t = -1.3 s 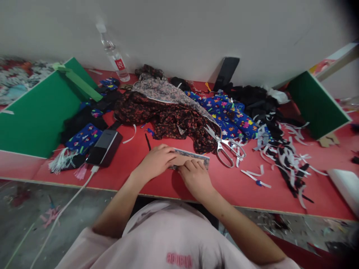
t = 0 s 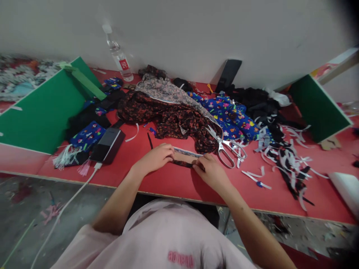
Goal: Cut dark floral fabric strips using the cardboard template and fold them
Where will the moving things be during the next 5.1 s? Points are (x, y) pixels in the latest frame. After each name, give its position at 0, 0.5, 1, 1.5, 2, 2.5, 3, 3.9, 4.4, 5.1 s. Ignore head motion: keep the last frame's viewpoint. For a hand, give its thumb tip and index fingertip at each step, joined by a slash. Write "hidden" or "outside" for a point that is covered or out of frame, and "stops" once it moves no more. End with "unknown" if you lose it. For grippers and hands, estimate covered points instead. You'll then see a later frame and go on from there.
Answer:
dark floral fabric strip: (183, 163) (183, 163) (190, 156) (190, 158) (190, 157) (184, 169) stops
white double-sided tape roll: hidden hidden hidden hidden hidden (266, 137) (275, 125) (246, 134) (272, 144) (231, 147)
left hand: (173, 158)/(174, 161) (167, 154)/(174, 158) (171, 157)/(175, 155) (168, 159)/(175, 155) (169, 159)/(175, 154) (171, 155)/(172, 149) (176, 160)/(179, 157) (214, 157)/(214, 153) (238, 157)/(246, 148) (223, 155)/(222, 156)
right hand: (196, 165)/(197, 167) (196, 165)/(197, 167) (179, 169)/(178, 161) (174, 168)/(174, 168) (173, 169)/(172, 168) (247, 147)/(241, 146) (285, 133)/(276, 135) (251, 145)/(249, 144) (272, 159)/(269, 155) (224, 159)/(223, 156)

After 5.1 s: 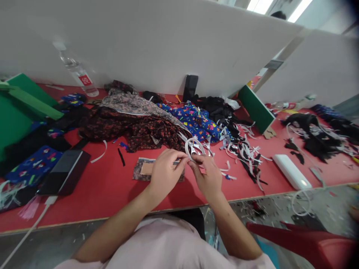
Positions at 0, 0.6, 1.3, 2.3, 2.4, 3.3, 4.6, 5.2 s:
brown cardboard template: (148, 169) (148, 169) (156, 173) (157, 173) (157, 173) (158, 173) (160, 171) (161, 171)
white double-sided tape roll: (195, 150) (199, 189) (168, 176) (170, 174) (170, 174) (170, 174) (193, 172) (194, 171)
left hand: (187, 159)/(188, 160) (157, 161)/(158, 156) (138, 169)/(148, 163) (137, 169)/(147, 164) (137, 169)/(147, 165) (139, 168)/(147, 165) stops
right hand: (190, 162)/(190, 159) (187, 181)/(188, 183) (151, 168)/(154, 170) (154, 169)/(157, 174) (154, 169)/(157, 174) (154, 169)/(158, 171) (181, 172)/(185, 176) (184, 172)/(187, 173)

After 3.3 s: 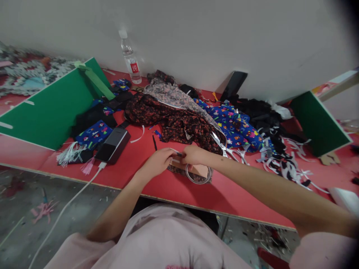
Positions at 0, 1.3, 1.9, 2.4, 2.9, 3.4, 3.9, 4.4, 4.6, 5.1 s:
brown cardboard template: (188, 167) (194, 167) (194, 167) (199, 168) (187, 165) (186, 165) (208, 173) (216, 177) (214, 176) (210, 176)
white double-sided tape roll: (198, 172) (223, 177) (223, 176) (222, 177) (222, 179) (221, 181) hidden hidden hidden (224, 163)
left hand: (171, 158)/(178, 157) (172, 158)/(178, 159) (172, 158)/(177, 160) (182, 161)/(179, 158) (200, 168)/(200, 164) (201, 173)/(202, 168) (205, 174)/(204, 170) (212, 175)/(207, 179) (207, 176)/(207, 179) (205, 176)/(204, 180)
right hand: (184, 163)/(186, 165) (212, 173)/(214, 178) (213, 174)/(215, 176) (212, 174)/(213, 173) unknown

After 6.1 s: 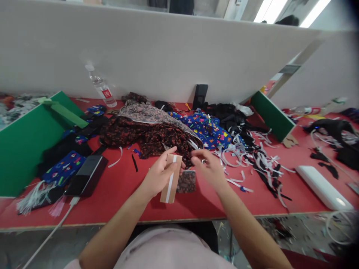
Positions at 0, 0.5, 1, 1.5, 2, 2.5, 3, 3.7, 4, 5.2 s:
brown cardboard template: (171, 179) (177, 165) (185, 163) (172, 166) (176, 167) (182, 160) stops
white tape backing strip: (171, 179) (177, 166) (187, 164) (173, 166) hidden hidden hidden hidden hidden hidden
left hand: (178, 163)/(176, 148) (182, 164)/(181, 150) (183, 182)/(188, 158) (172, 156)/(177, 152) (176, 164)/(180, 156) (179, 168)/(185, 155) stops
right hand: (196, 157)/(195, 156) (187, 145)/(187, 150) (196, 141)/(195, 146) (185, 149)/(185, 151) (184, 153)/(184, 158) (185, 155)/(186, 158) stops

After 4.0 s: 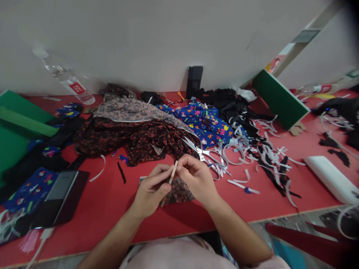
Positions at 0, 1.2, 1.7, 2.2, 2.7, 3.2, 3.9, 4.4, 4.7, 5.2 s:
brown cardboard template: (172, 177) (173, 174) (170, 172) (174, 173) (174, 176) (172, 174) (173, 176) (156, 170) (131, 156) (112, 155)
white tape backing strip: hidden hidden hidden hidden hidden hidden hidden (164, 172) (155, 170) (178, 150)
left hand: (171, 186)/(176, 168) (171, 187)/(176, 169) (168, 181)/(172, 164) (169, 184)/(176, 170) (170, 186)/(179, 174) (167, 184)/(174, 171) (170, 186)/(178, 174) (148, 171)/(152, 154) (111, 153)/(119, 141) (89, 154)/(95, 144)
right hand: (177, 167)/(178, 172) (177, 168)/(179, 172) (176, 169)/(175, 170) (180, 169)/(178, 173) (182, 174)/(182, 179) (177, 173)/(176, 174) (181, 175)/(180, 179) (174, 178)/(173, 181) (171, 180)/(171, 184) (190, 153)/(188, 155)

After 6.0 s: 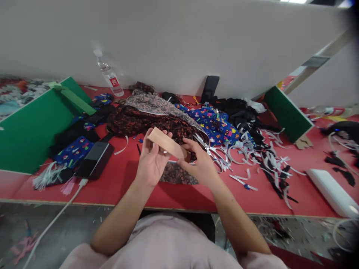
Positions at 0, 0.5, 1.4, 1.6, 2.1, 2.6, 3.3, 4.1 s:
brown cardboard template: (167, 144) (168, 149) (177, 161) (180, 170) (182, 172) (176, 170) stops
left hand: (157, 142)/(154, 130) (159, 149)/(157, 137) (171, 168)/(175, 158) (172, 175)/(178, 167) (174, 177)/(179, 169) (156, 176)/(158, 161) (158, 174)/(159, 163) (158, 174)/(160, 163)
right hand: (179, 161)/(182, 140) (182, 164)/(184, 144) (196, 168)/(199, 147) (193, 177)/(190, 159) (193, 178)/(189, 163) (192, 177)/(191, 165) stops

